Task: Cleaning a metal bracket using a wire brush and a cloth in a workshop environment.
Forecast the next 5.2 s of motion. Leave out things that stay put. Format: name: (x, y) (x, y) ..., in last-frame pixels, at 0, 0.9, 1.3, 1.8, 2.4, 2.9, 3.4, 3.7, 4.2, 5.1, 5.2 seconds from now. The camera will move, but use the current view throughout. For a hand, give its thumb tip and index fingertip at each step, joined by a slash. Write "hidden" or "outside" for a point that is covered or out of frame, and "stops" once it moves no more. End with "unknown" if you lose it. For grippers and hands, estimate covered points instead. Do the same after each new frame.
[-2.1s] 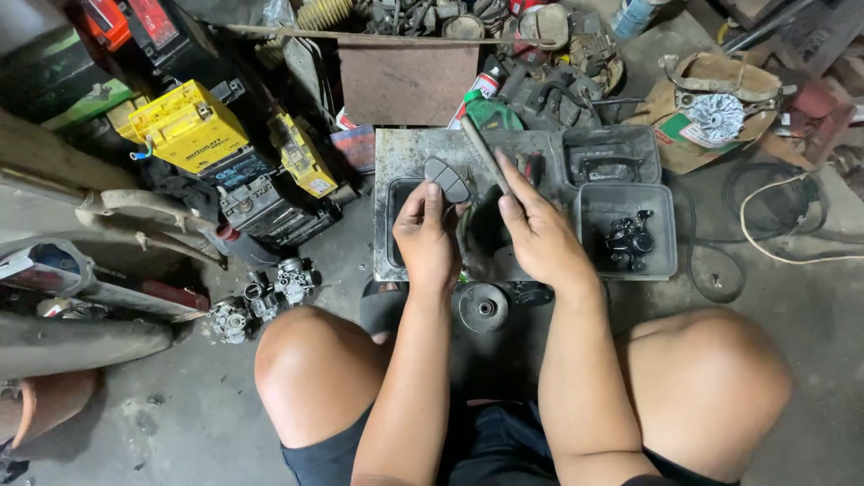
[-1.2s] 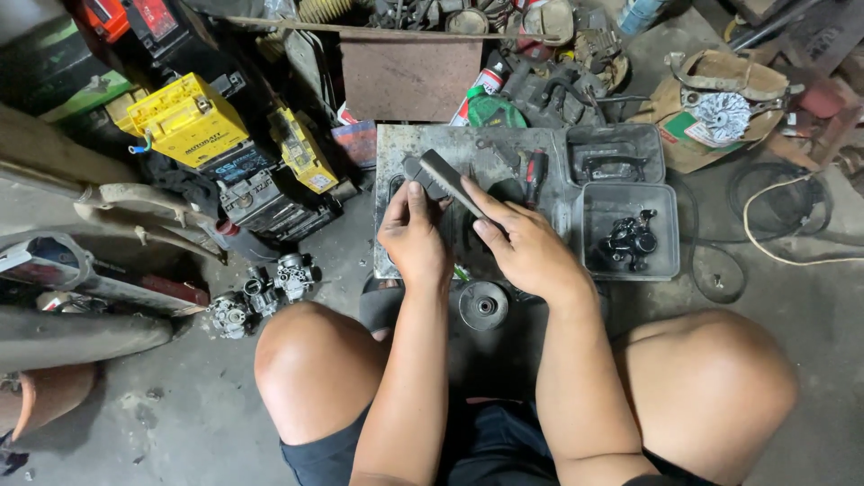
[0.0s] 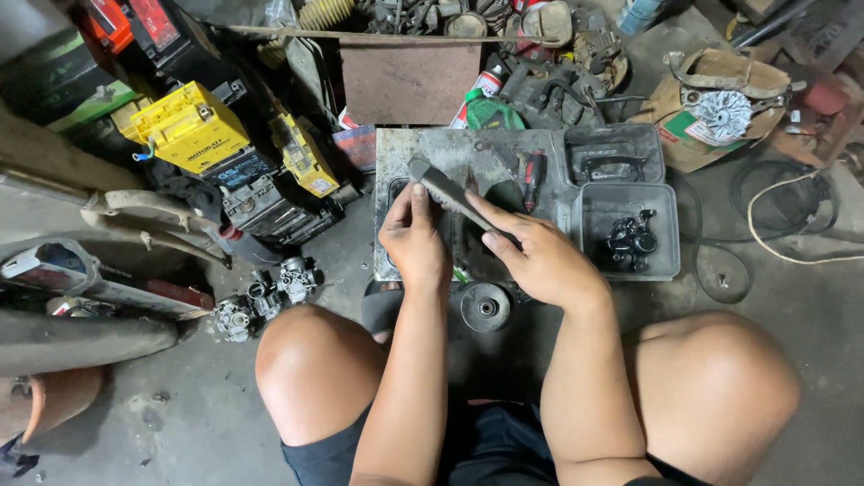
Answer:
grey metal brake pad: (427, 178) (447, 183) (443, 178) (455, 184) (475, 204) (477, 202) (464, 186) (467, 192) (467, 190) (460, 184) (451, 178)
wire brush with dark handle: (462, 201) (468, 179) (467, 180) (479, 182) (502, 183) (508, 183) (503, 189) (499, 183) (504, 189) (496, 185) (501, 196)
left hand: (415, 188)/(417, 180) (431, 192)/(434, 184) (448, 185)/(438, 177) (452, 188)/(445, 185) (473, 199)/(468, 195) (473, 198)/(470, 193) (462, 188)/(460, 182) (467, 188)/(464, 186) (463, 190)/(463, 187) (457, 185)/(453, 184) (445, 185)/(445, 185)
right hand: (493, 238)/(467, 198) (487, 220)/(472, 176) (485, 221)/(471, 177) (490, 207)/(481, 177) (510, 204)/(501, 177) (510, 205)/(503, 179) (508, 214)/(502, 187) (504, 210)/(499, 183) (511, 213)/(504, 188) (499, 215)/(492, 184) (503, 220)/(496, 194)

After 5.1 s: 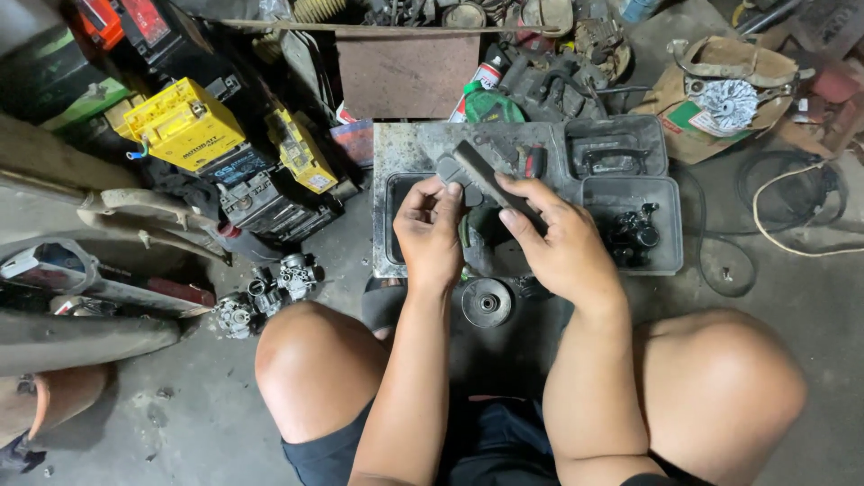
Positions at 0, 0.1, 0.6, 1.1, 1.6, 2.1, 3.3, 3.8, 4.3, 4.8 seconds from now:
grey metal brake pad: (458, 181) (449, 176) (449, 177) (449, 176) (469, 179) (483, 184) (493, 180) (497, 169) (504, 174) (487, 171)
wire brush with dark handle: (494, 182) (499, 193) (486, 185) (488, 188) (493, 176) (503, 175) (516, 179) (552, 176) (540, 180) (533, 187)
left hand: (455, 183)/(451, 181) (443, 182)/(442, 182) (446, 183)/(444, 185) (446, 181)/(445, 183) (465, 184)/(462, 186) (479, 187)/(475, 188) (488, 179)/(486, 182) (490, 173)/(486, 173) (495, 178)/(492, 178) (479, 175)/(478, 175)
right hand: (497, 213)/(489, 181) (501, 218)/(494, 192) (491, 212)/(485, 185) (495, 214)/(488, 188) (499, 201)/(493, 172) (508, 200)/(501, 168) (527, 214)/(522, 170) (560, 211)/(560, 165) (544, 215)/(544, 171) (536, 223)/(533, 181)

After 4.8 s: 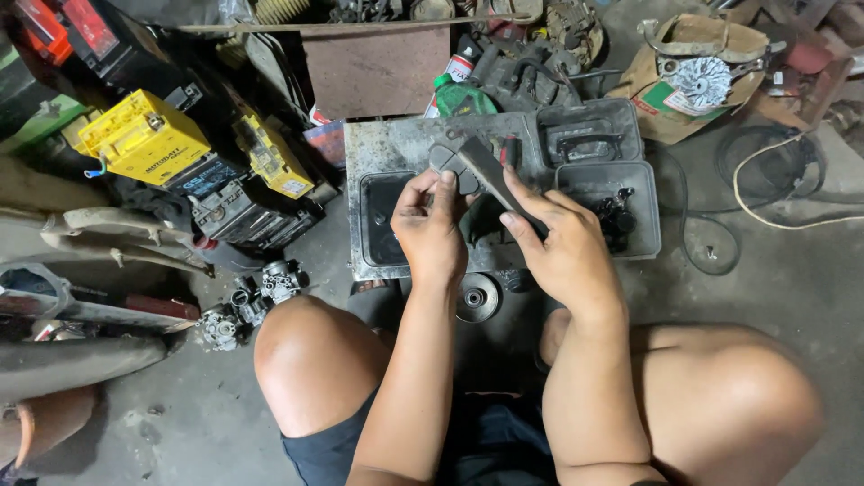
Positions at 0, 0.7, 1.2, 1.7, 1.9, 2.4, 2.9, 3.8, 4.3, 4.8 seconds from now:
grey metal brake pad: (454, 167) (463, 173) (449, 168) (453, 168) (472, 180) (472, 186) (473, 190) (509, 198) (510, 195) (496, 185)
wire brush with dark handle: (498, 181) (490, 170) (486, 175) (495, 181) (496, 167) (499, 172) (508, 181) (558, 142) (553, 155) (537, 157)
left hand: (446, 172)/(445, 172) (455, 176)/(452, 177) (440, 173)/(438, 174) (444, 174)/(443, 175) (466, 180)/(463, 182) (465, 188)/(461, 185) (464, 190)/(463, 184) (501, 197)/(500, 186) (502, 197)/(496, 188) (488, 191)/(479, 183)
right hand: (505, 218)/(498, 175) (496, 208)/(492, 160) (494, 214)/(488, 172) (504, 217)/(494, 176) (505, 205)/(498, 160) (511, 207)/(503, 162) (522, 216)/(512, 172) (558, 176)/(570, 139) (527, 194)/(553, 142) (518, 214)/(545, 143)

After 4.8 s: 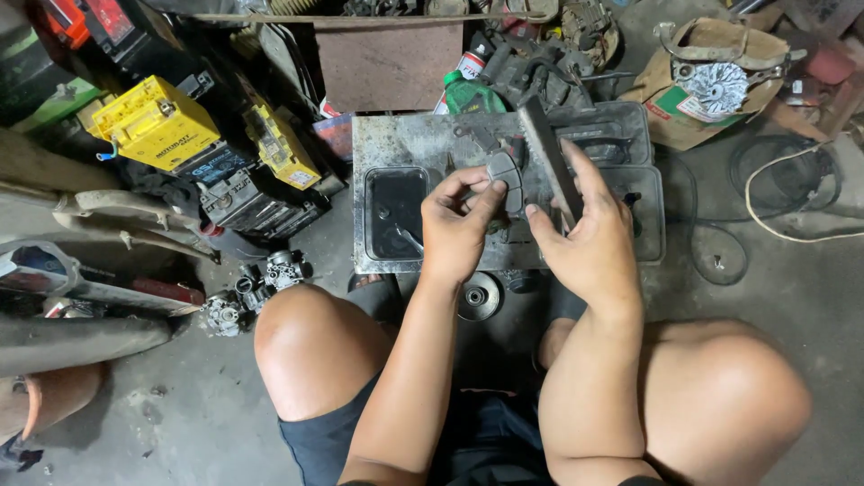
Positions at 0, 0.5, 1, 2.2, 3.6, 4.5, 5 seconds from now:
grey metal brake pad: (506, 182) (493, 189) (485, 196) (459, 185) (472, 174) (456, 181) (471, 187)
wire brush with dark handle: (549, 155) (524, 171) (518, 175) (492, 187) (545, 150) (495, 174) (504, 168)
left hand: (498, 188)/(490, 180) (483, 183)/(480, 172) (478, 196)/(476, 188) (462, 191)/(450, 174) (462, 185)/(457, 171) (453, 184)/(453, 174) (468, 190)/(466, 181)
right hand: (528, 212)/(558, 142) (531, 205)/(535, 155) (525, 211)/(527, 161) (501, 217)/(497, 170) (541, 185)/(558, 140) (497, 205)/(502, 157) (509, 201)/(514, 152)

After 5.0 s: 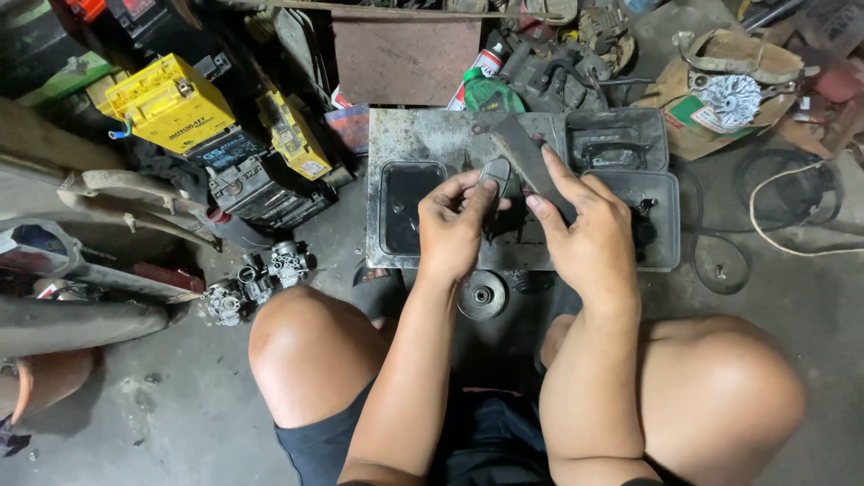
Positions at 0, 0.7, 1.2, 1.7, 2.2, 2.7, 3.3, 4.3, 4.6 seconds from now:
wire brush with dark handle: (531, 163) (536, 179) (544, 167) (536, 177) (537, 165) (538, 174) (535, 163) (533, 174) (554, 149)
left hand: (490, 184)/(488, 175) (481, 181)/(484, 172) (504, 189)/(506, 179) (484, 179)/(486, 170) (496, 183)/(498, 174) (488, 181)/(492, 173) (493, 183)/(495, 174) (485, 178)/(488, 169) (500, 183)/(503, 176)
right hand: (534, 197)/(542, 147) (544, 213)/(548, 166) (546, 202)/(556, 152) (539, 215)/(547, 166) (540, 202)/(552, 152) (538, 210)/(549, 163) (531, 199)/(544, 150) (533, 211)/(543, 161) (542, 185)/(567, 136)

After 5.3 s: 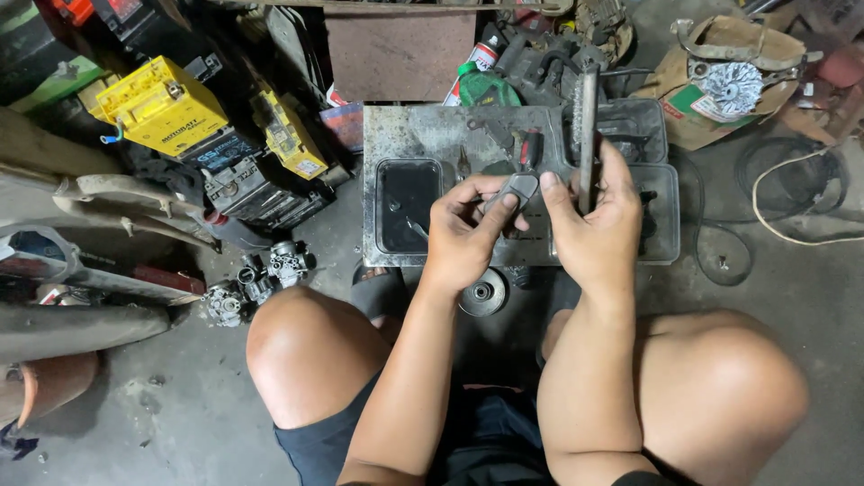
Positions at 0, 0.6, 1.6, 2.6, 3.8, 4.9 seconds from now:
grey metal brake pad: (514, 193) (512, 197) (509, 198) (470, 177) (478, 179) (427, 172)
wire brush with dark handle: (586, 138) (630, 130) (558, 149) (510, 178) (575, 128) (480, 159)
left hand: (510, 198)/(515, 185) (506, 201)/(511, 186) (502, 193)/(500, 183) (467, 169)/(455, 180) (474, 172)/(465, 178) (417, 167)/(412, 178)
right hand: (549, 178)/(584, 139) (591, 159)/(616, 125) (550, 173)/(557, 140) (516, 205)/(508, 164) (578, 169)/(590, 128) (475, 189)/(489, 165)

